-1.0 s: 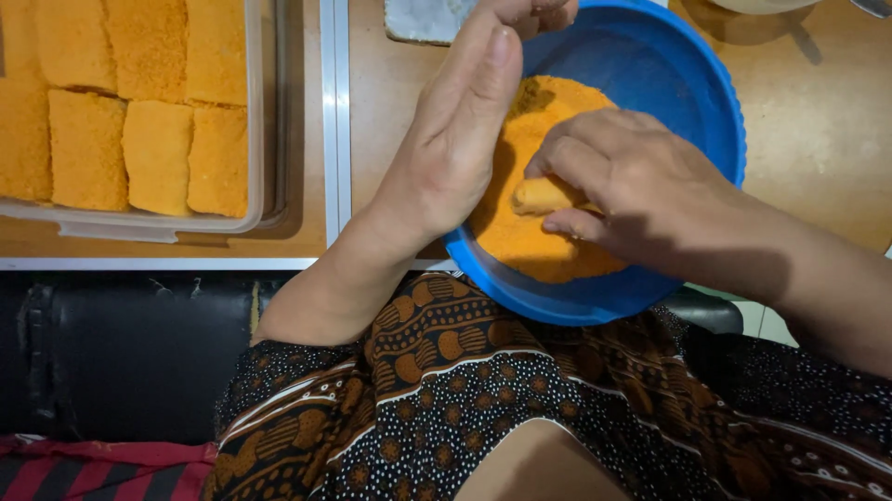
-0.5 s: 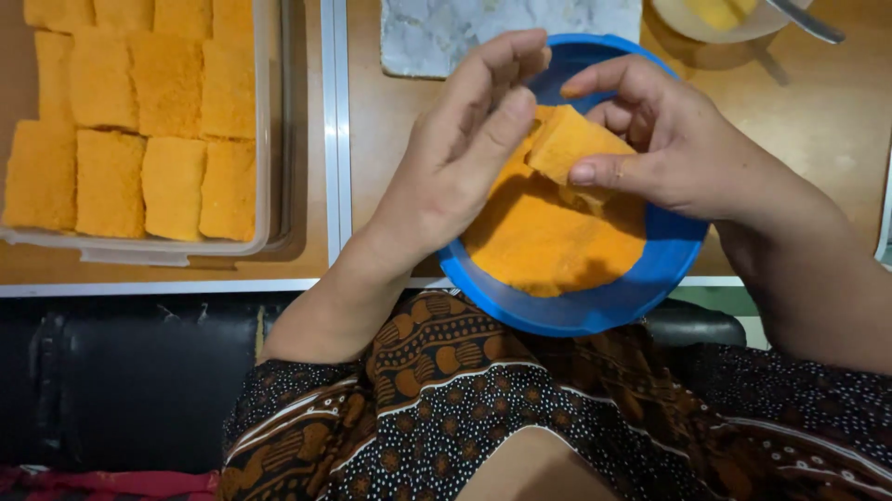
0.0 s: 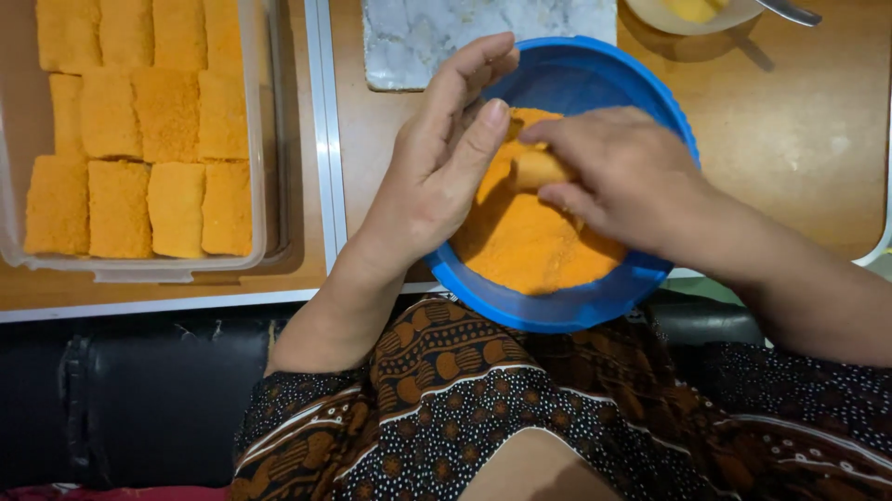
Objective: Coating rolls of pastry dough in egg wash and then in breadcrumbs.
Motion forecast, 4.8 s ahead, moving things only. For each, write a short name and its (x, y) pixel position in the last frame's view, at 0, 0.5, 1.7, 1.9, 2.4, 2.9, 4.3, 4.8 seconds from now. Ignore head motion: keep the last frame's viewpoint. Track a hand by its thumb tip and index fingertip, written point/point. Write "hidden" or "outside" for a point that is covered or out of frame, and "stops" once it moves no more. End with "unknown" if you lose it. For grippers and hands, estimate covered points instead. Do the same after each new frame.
breadcrumb-coated pastry roll: (541, 171) (562, 151) (541, 224) (539, 231) (589, 153) outside outside outside
left hand: (499, 110)/(502, 55) (520, 135)/(514, 60) (503, 91)/(510, 53) (504, 92)/(509, 47) (512, 107)/(524, 38) (510, 107)/(520, 43) (519, 104)/(524, 30) (518, 106)/(525, 31)
right hand: (545, 195)/(534, 137) (561, 182)/(551, 109) (552, 246)/(539, 190) (546, 258)/(536, 212) (610, 171)/(592, 86) outside (669, 2)/outside (678, 1)/outside

